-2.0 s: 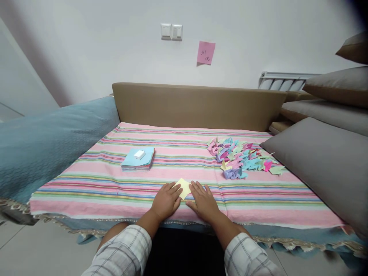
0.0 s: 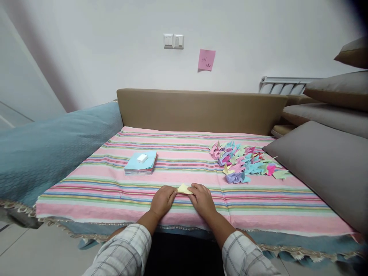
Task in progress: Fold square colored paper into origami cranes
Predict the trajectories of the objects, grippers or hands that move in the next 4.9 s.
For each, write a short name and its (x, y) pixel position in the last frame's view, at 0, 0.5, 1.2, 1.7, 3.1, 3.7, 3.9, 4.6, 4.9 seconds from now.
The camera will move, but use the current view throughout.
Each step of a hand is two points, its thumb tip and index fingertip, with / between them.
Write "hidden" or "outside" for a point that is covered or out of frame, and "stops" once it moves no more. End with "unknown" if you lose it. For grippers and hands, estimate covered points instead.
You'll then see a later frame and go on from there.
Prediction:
left hand: (176, 192)/(178, 192) (174, 194)/(175, 182) (181, 204)/(185, 195) (175, 193)/(177, 187) (183, 187)/(181, 182) (186, 184)/(186, 181) (188, 185)/(187, 182) (189, 190)/(189, 181) (191, 192)/(190, 183)

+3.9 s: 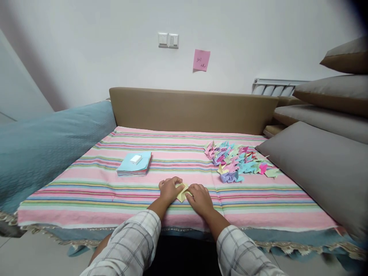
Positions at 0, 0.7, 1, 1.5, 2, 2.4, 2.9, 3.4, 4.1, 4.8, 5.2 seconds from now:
left hand: (183, 186)/(182, 183) (184, 191)/(184, 182) (186, 193)/(185, 184) (186, 199)/(185, 185) (185, 196)/(185, 186) (184, 196)/(185, 186) (185, 195)/(185, 186) (183, 192)/(180, 194) (181, 194)/(176, 195) (176, 193)/(180, 188) (177, 192)/(180, 192)
right hand: (187, 194)/(186, 191) (189, 193)/(189, 193) (190, 193)/(189, 193) (191, 194)/(188, 191) (189, 195)/(189, 193) (188, 196)/(188, 192) (190, 194)/(191, 184) (191, 191)/(191, 185) (192, 193)/(190, 186) stops

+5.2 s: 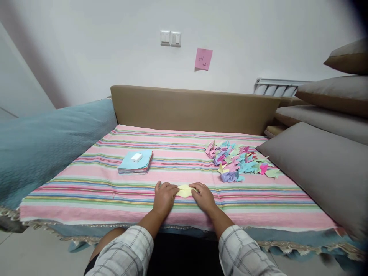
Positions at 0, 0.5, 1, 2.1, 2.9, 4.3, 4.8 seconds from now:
left hand: (177, 191)/(181, 191) (179, 191)/(184, 187) (186, 205)/(190, 194) (186, 205)/(190, 194) (186, 205)/(190, 196) (186, 205)/(189, 190) (185, 205)/(186, 188)
right hand: (193, 190)/(188, 186) (194, 190)/(188, 188) (195, 187)/(192, 185) (198, 190)/(194, 184) (190, 197)/(185, 186) (188, 200)/(190, 185) (180, 200)/(184, 183)

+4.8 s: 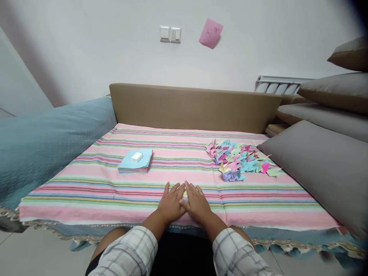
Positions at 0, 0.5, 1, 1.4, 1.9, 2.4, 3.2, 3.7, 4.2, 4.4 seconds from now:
left hand: (186, 204)/(187, 187) (182, 210)/(182, 193) (182, 213)/(185, 196) (182, 213)/(185, 196) (182, 213)/(185, 196) (182, 213)/(182, 197) (178, 208)/(174, 189) (194, 206)/(190, 183) (195, 212)/(190, 190) (195, 214)/(190, 191)
right hand: (181, 199)/(184, 183) (187, 194)/(185, 183) (189, 193)/(186, 183) (194, 192)/(189, 182) (205, 190)/(201, 179) (179, 191)/(180, 180) (180, 197)/(183, 184) (183, 196)/(183, 183) (189, 198)/(192, 185) (191, 200)/(197, 186)

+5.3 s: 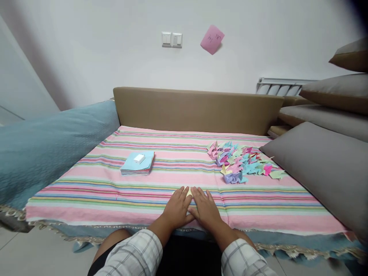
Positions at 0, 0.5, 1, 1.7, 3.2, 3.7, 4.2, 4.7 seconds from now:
left hand: (194, 215)/(193, 196) (194, 214)/(192, 199) (196, 217)/(191, 198) (193, 217)/(191, 198) (188, 201)/(187, 196) (188, 201)/(186, 196) (186, 199)/(185, 196) (185, 196)/(184, 197)
right hand: (189, 206)/(190, 190) (192, 209)/(194, 195) (197, 201)/(202, 191) (187, 205)/(188, 191) (186, 206)/(188, 191) (191, 198)/(189, 197) (191, 197)/(191, 198) (191, 194)/(192, 197)

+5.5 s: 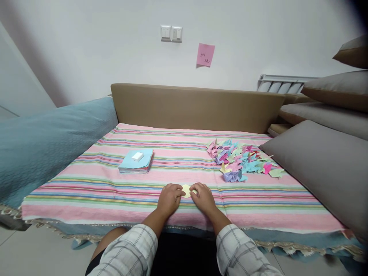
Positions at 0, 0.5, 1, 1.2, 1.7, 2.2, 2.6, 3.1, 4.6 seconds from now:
left hand: (180, 194)/(185, 195) (186, 204)/(191, 198) (188, 204)/(190, 195) (189, 204)/(188, 196) (182, 199)/(187, 196) (180, 198)/(185, 198) (185, 197)/(183, 199) (182, 196)/(185, 193) (181, 196)/(187, 196)

